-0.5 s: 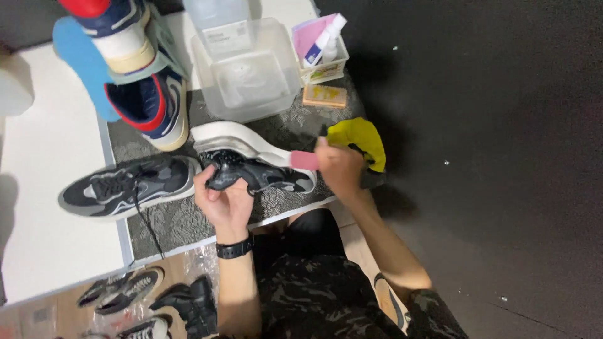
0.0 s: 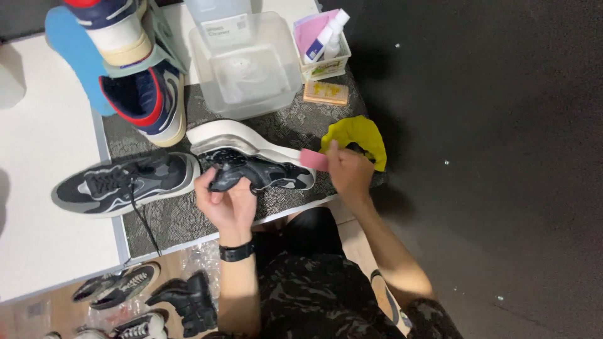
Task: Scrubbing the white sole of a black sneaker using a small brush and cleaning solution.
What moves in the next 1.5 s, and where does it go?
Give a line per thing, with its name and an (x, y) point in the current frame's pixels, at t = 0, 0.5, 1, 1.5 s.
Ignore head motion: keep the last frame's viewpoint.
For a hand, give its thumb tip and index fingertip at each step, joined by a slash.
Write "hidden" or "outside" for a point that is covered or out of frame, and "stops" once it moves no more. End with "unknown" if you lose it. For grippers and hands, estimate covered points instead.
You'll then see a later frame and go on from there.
black sneaker with white sole: (251, 160) (262, 178) (303, 184) (267, 167)
small pink brush: (315, 160) (344, 160) (348, 150) (340, 152)
left hand: (213, 169)/(210, 200) (223, 178)/(220, 179) (298, 207)/(271, 203) (237, 222)/(232, 216)
right hand: (333, 141)/(336, 174) (363, 145)/(363, 180) (355, 162)/(352, 149) (335, 165)/(330, 152)

